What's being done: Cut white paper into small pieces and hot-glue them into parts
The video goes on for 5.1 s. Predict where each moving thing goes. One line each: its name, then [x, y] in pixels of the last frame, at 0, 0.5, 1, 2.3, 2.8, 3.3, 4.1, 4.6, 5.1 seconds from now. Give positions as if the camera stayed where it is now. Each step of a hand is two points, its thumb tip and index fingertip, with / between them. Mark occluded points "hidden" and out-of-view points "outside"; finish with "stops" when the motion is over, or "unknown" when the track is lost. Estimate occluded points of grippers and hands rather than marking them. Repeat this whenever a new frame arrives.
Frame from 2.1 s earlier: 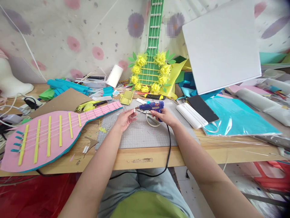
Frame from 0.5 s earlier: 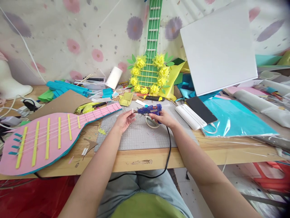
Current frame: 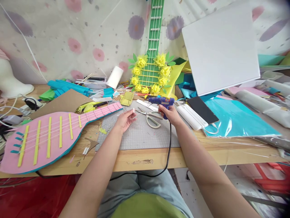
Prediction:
small rolled white paper piece: [134, 110] [128, 108] [128, 108] [132, 109] [133, 112] stops
left hand: [133, 111]/[135, 110] [128, 108]/[127, 108] [128, 107]/[128, 108] [124, 106]/[125, 112] [131, 109]/[127, 110] [130, 109]/[128, 109] [133, 111]/[129, 110] stops
right hand: [159, 106]/[160, 111] [163, 106]/[167, 110] [167, 99]/[171, 97] [133, 116]/[134, 116] [133, 117]/[135, 117] [133, 117]/[135, 117] [132, 118]/[135, 119] [141, 119]/[144, 119] [163, 109]/[168, 109]

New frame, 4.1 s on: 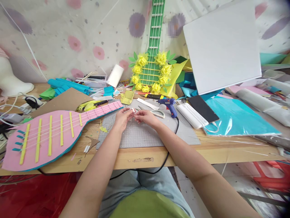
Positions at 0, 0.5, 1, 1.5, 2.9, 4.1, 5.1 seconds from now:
blue hot glue gun: [168, 103] [168, 103] [167, 102] [153, 107] stops
right hand: [133, 117]/[135, 117] [142, 117]/[144, 117] [163, 107]/[169, 107] [151, 112]/[152, 116] [149, 112]/[153, 117] [149, 112]/[153, 117] [150, 114]/[154, 118]

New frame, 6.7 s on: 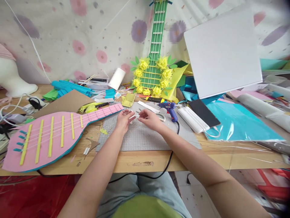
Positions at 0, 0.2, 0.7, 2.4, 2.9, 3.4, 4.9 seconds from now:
left hand: [134, 112]/[128, 111] [134, 112]/[127, 111] [126, 107]/[126, 110] [137, 111]/[132, 114] [137, 112]/[135, 114] [125, 106]/[122, 111] [117, 111]/[114, 108]
right hand: [139, 117]/[140, 115] [134, 118]/[136, 117] [136, 117]/[138, 116] [134, 120]/[135, 119] [135, 118]/[137, 118] [135, 116]/[138, 116] [133, 113]/[135, 109]

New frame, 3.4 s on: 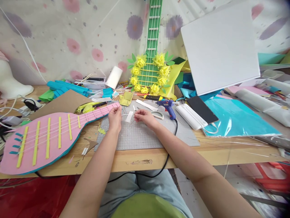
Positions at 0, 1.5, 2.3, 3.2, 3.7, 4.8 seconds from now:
thin white cord: hidden [121, 115] [121, 115] [121, 115] [130, 114] [130, 113]
left hand: [122, 105]/[120, 110] [114, 111]/[111, 108] [115, 112]/[112, 109] [117, 112]/[117, 110] [130, 116]/[128, 109] [129, 115]/[130, 114]
right hand: [133, 115]/[136, 115] [131, 113]/[133, 108] [142, 105]/[139, 106] [135, 118]/[133, 117] [132, 114]/[131, 115] [132, 114]/[132, 116]

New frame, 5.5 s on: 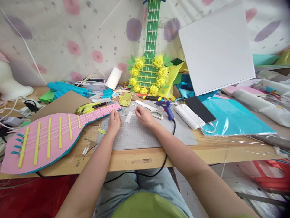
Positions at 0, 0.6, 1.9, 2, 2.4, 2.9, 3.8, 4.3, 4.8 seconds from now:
small white paper rectangle: [129, 117] [129, 117] [129, 118] [129, 118] [129, 118] [126, 107] [117, 116] [124, 119] [124, 120]
thin white cord: [124, 115] [124, 115] [124, 115] [124, 115] [124, 115] [124, 115] [126, 117] [131, 116] [132, 115]
right hand: [135, 112]/[135, 114] [136, 121]/[136, 121] [141, 125]/[138, 125] [141, 126]/[138, 126] [142, 127]/[139, 126] [139, 124]/[137, 123] [137, 122]/[135, 121] [135, 117]/[135, 117] [137, 117]/[135, 115]

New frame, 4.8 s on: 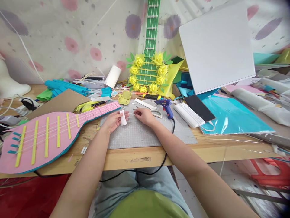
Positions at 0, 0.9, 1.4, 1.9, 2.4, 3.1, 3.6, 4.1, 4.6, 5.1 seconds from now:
blue hot glue gun: [164, 104] [164, 104] [164, 104] [164, 104] [167, 97] [141, 109] [140, 110] [141, 108] [144, 106] [165, 102]
small white paper rectangle: [123, 118] [124, 123] stops
left hand: [124, 114]/[126, 112] [126, 112]/[127, 109] [123, 108]/[122, 109] [122, 108]/[121, 109] [121, 111]/[122, 111] [125, 111]/[124, 112] [125, 111]/[124, 112] [126, 111]/[124, 113] [126, 112]/[124, 113] [117, 109]/[115, 110]
right hand: [137, 115]/[134, 114] [131, 113]/[133, 110] [128, 119]/[131, 115] [166, 114]/[171, 116] [161, 100]/[161, 104] [138, 112]/[138, 110] [137, 113]/[136, 111] [138, 112]/[138, 110] [141, 109]/[141, 108] [161, 105]/[165, 107]

